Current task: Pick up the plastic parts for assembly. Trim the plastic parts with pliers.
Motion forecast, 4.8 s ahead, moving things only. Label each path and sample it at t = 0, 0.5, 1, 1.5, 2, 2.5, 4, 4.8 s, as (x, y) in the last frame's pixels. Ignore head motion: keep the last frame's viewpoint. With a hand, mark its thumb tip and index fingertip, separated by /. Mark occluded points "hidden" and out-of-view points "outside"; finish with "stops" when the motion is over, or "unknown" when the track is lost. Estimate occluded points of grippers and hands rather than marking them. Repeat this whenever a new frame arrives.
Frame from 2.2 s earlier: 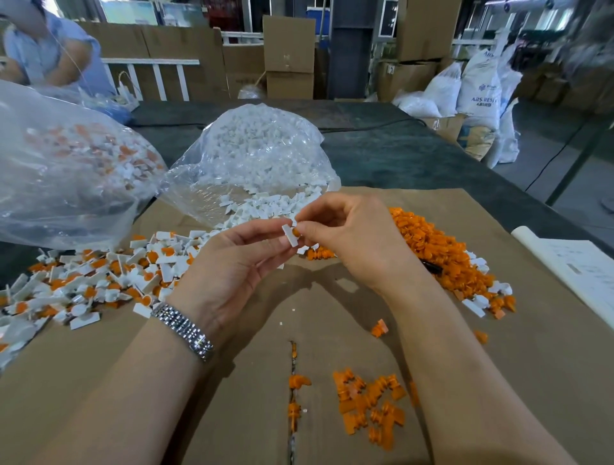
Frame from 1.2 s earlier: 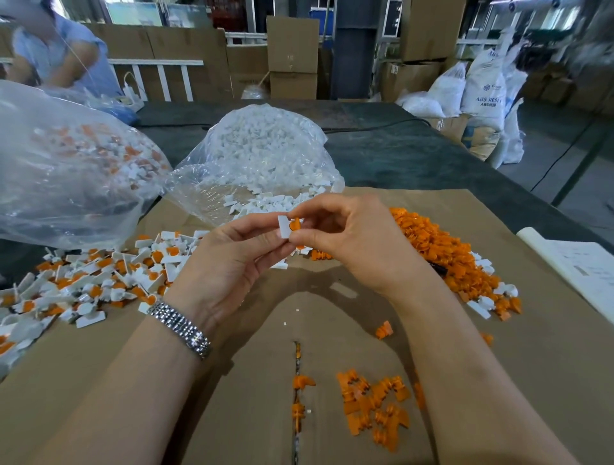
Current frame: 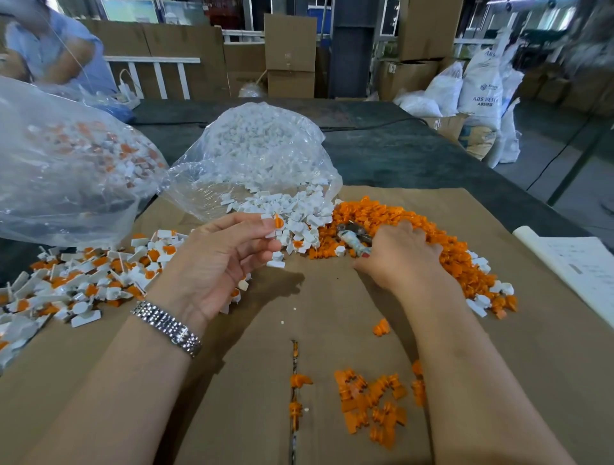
red and black handled pliers: (363, 246) (334, 248) (306, 262) (307, 261) (360, 222) (390, 243) (422, 255) (422, 255)
white and orange plastic part: (274, 221) (257, 210) (258, 211) (260, 219) (209, 219) hidden hidden hidden
left hand: (274, 224)/(271, 220) (257, 211)/(253, 208) (258, 211)/(251, 210) (261, 218)/(255, 220) (203, 216)/(202, 214) (284, 253)/(289, 249) (280, 235)/(284, 218) (274, 221)/(283, 216)
right hand: (358, 262)/(385, 239) (320, 241)/(319, 254) (281, 246)/(290, 271) (277, 246)/(297, 274) (340, 226)/(360, 246) (350, 253)/(378, 232) (302, 219)/(300, 218) (288, 230)/(288, 216)

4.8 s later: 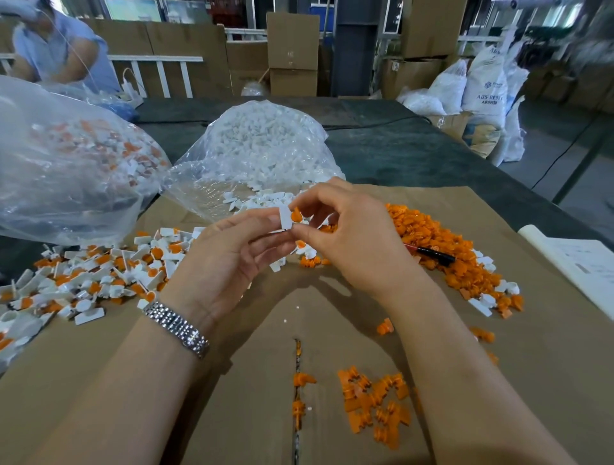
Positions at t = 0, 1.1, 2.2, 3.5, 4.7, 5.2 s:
red and black handled pliers: (422, 252) hidden (310, 262) (358, 225) (402, 262) (402, 262)
white and orange plastic part: (290, 216) (281, 222) (261, 208) (274, 214) (290, 228) (285, 228)
left hand: (277, 219)/(286, 214) (281, 227)/(278, 221) (263, 208)/(257, 207) (269, 216)/(272, 218) (286, 228)/(286, 226) (282, 232)/(279, 233)
right hand: (291, 228)/(292, 213) (307, 228)/(309, 200) (284, 246)/(286, 266) (337, 220)/(362, 248) (298, 222)/(309, 248) (290, 223)/(305, 241)

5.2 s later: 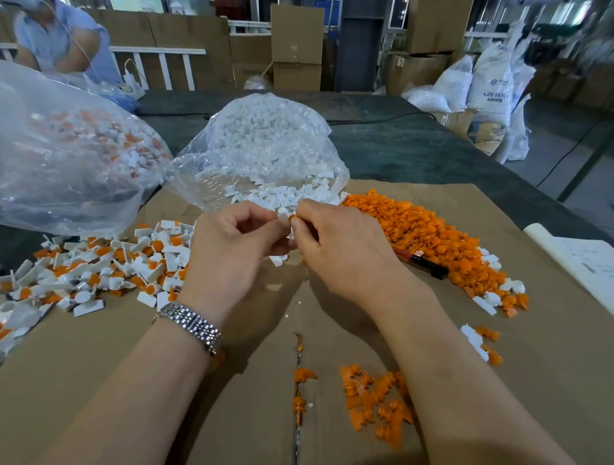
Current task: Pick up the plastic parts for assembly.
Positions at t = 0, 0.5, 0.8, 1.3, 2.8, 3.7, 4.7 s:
white and orange plastic part: (289, 221) (288, 214) (288, 214) (281, 217) (280, 214) (284, 209) (274, 198)
left hand: (286, 225)/(282, 226) (278, 218)/(279, 217) (278, 219)/(281, 219) (268, 212)/(270, 210) (272, 214)/(278, 217) (283, 225)/(286, 208) (266, 212)/(282, 209)
right hand: (294, 217)/(309, 235) (308, 216)/(300, 211) (285, 216)/(291, 213) (289, 227)/(286, 206) (280, 221)/(284, 219) (293, 208)/(305, 227) (285, 203)/(287, 206)

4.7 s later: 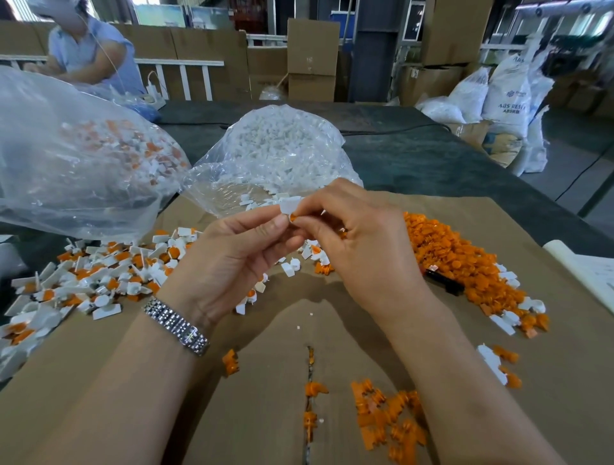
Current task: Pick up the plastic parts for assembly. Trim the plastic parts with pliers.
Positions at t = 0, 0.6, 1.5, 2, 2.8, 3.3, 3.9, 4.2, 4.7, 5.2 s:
red and black handled pliers: (436, 278) (436, 278) (436, 278) (436, 278) (436, 278) (436, 278) (436, 278) (436, 278) (436, 278) (384, 268)
left hand: (282, 224)/(297, 221) (279, 222)/(299, 218) (309, 257)/(307, 253) (299, 223)/(312, 224) (302, 227)/(313, 223) (300, 233)/(304, 235) (294, 235)/(300, 237) (299, 235)/(303, 236) (300, 239)/(304, 240) (295, 232)/(288, 232)
right hand: (300, 215)/(303, 218) (312, 216)/(299, 206) (370, 265)/(366, 258) (336, 220)/(331, 214) (316, 228)/(319, 223) (305, 237)/(303, 225) (304, 244)/(303, 228) (298, 247)/(301, 227) (302, 244)/(300, 229) (365, 278)/(399, 264)

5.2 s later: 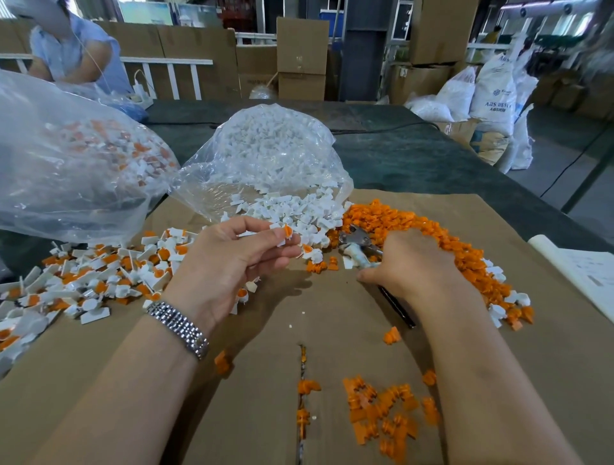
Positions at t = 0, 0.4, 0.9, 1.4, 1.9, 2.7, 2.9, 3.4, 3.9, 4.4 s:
red and black handled pliers: (374, 266) (354, 246) (323, 268) (325, 263) (361, 261) (434, 260) stops
white and orange plastic part: (285, 232) (275, 220) (276, 220) (275, 225) (287, 228) (273, 246) (236, 233) hidden hidden hidden
white and orange plastic part: hidden hidden hidden hidden hidden hidden hidden hidden (300, 269) (307, 238)
left hand: (286, 232)/(279, 232) (273, 221)/(273, 219) (276, 219)/(275, 222) (275, 229)/(273, 231) (278, 228)/(281, 232) (266, 232)/(266, 242) (227, 223)/(229, 215) (309, 266)/(326, 255) (305, 267)/(306, 261) (300, 240)/(302, 228)
right hand: (356, 276)/(389, 261) (335, 241)/(345, 262) (297, 251)/(311, 286) (293, 251)/(316, 283) (341, 271)/(373, 258) (331, 244)/(337, 231) (349, 274)/(359, 248) (320, 267)/(325, 253) (335, 258)/(332, 252) (317, 232)/(317, 229)

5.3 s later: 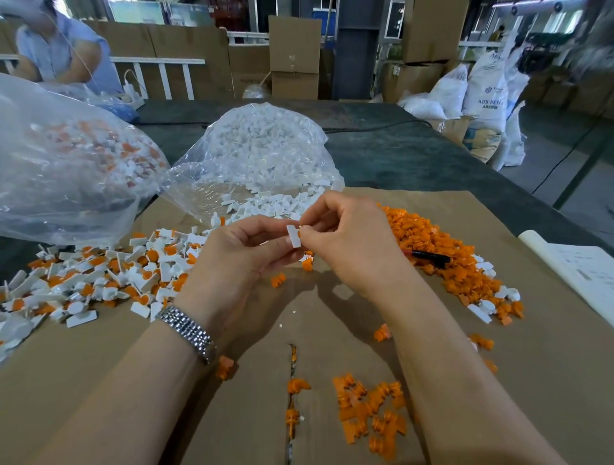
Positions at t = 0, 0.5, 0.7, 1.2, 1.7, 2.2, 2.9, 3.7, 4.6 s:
red and black handled pliers: (425, 257) (425, 257) (425, 257) (425, 257) (425, 257) (360, 252) (302, 258) (290, 259) (368, 248)
white and orange plastic part: (295, 235) (288, 216) (284, 225) (279, 223) (277, 223) (274, 223) (259, 208) (256, 213) (230, 228)
left hand: (292, 242)/(295, 229) (278, 225)/(285, 217) (278, 223)/(283, 224) (272, 225)/(276, 223) (272, 226)/(276, 226) (270, 223)/(269, 219) (257, 210)/(254, 208) (255, 216)/(250, 216) (221, 218)/(225, 218)
right hand: (300, 231)/(300, 226) (290, 228)/(295, 213) (287, 235)/(291, 221) (280, 233)/(283, 220) (279, 235)/(284, 222) (365, 268)/(382, 254) (301, 255)/(297, 273) (259, 237)/(285, 273) (345, 247)/(371, 250)

